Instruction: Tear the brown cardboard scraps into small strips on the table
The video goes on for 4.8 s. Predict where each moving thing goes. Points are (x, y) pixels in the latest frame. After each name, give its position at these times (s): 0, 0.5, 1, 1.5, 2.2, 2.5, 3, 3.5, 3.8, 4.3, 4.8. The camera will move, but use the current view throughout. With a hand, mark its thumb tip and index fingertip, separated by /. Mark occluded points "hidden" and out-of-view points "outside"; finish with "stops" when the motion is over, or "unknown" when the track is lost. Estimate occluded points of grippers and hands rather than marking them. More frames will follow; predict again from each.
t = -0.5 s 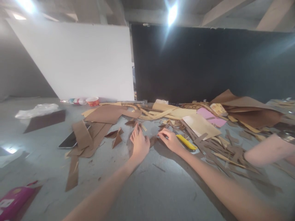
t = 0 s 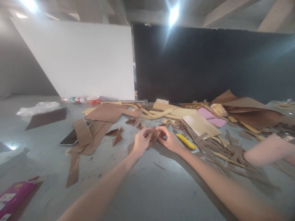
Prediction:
brown cardboard strip: (152, 143) (152, 143) (152, 143) (152, 143) (152, 143) (152, 143) (152, 143) (152, 143) (152, 143) (155, 139) (158, 137)
small folded brown cardboard piece: (153, 133) (154, 134) (156, 134) (155, 136) (155, 136) (155, 136) (155, 135) (157, 134) (157, 130) (161, 127) (163, 127)
left hand: (150, 134)/(152, 130) (153, 134)/(154, 133) (156, 135)/(157, 136) (158, 138)/(159, 137) (155, 136)/(157, 137) (156, 135)/(157, 137) (157, 136)/(157, 138) (157, 136)/(157, 140) (152, 133)/(154, 131) (155, 142)/(158, 144) (154, 142)/(160, 137)
right hand: (158, 137)/(156, 130) (156, 137)/(158, 139) (157, 136)/(159, 134) (157, 135)/(160, 137) (158, 133)/(159, 136) (158, 134)/(159, 136) (159, 133)/(160, 136) (156, 136)/(159, 142) (160, 130)/(164, 136) (165, 126)/(167, 133) (159, 135)/(160, 136)

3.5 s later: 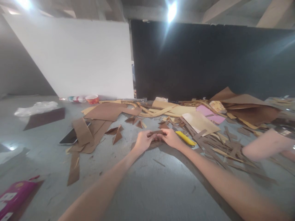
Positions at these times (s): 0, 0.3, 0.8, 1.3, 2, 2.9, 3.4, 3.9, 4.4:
brown cardboard strip: (155, 144) (155, 144) (156, 138) (158, 133) stops
small folded brown cardboard piece: (156, 132) (156, 128) (161, 125) stops
left hand: (156, 134)/(156, 138) (152, 131)/(153, 129) (155, 140)/(157, 142) (154, 139)/(160, 135) (153, 140)/(158, 135) (153, 140)/(160, 135) (153, 141)/(159, 137) (150, 141)/(158, 136) (150, 140)/(157, 136)
right hand: (156, 134)/(159, 139) (160, 128)/(163, 134) (165, 124)/(166, 131) (159, 133)/(160, 134) (160, 132)/(157, 131) (163, 134)/(159, 133) (163, 133)/(156, 133) (163, 134)/(156, 135) (163, 135)/(158, 138)

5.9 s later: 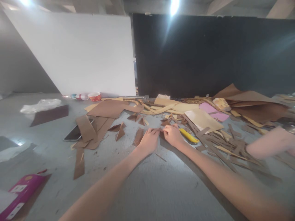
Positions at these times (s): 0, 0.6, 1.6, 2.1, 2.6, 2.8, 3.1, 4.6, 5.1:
right hand: (165, 131)/(163, 136) (160, 132)/(158, 132) (159, 132)/(159, 135) (161, 130)/(161, 131) (162, 129)/(161, 131) (161, 129)/(162, 131) (161, 129)/(162, 131) (160, 130)/(162, 136) (159, 132)/(160, 130)

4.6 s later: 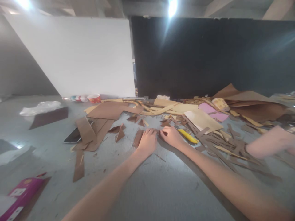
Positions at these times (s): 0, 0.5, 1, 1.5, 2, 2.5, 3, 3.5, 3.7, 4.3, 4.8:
right hand: (160, 131)/(162, 136) (159, 133)/(160, 131) (161, 130)/(159, 131) (158, 131)/(157, 132) (158, 133)/(158, 136) (160, 130)/(160, 133) (160, 129)/(164, 133) (162, 129)/(164, 136) (163, 131)/(166, 139) (160, 133)/(165, 141) (162, 128)/(160, 132)

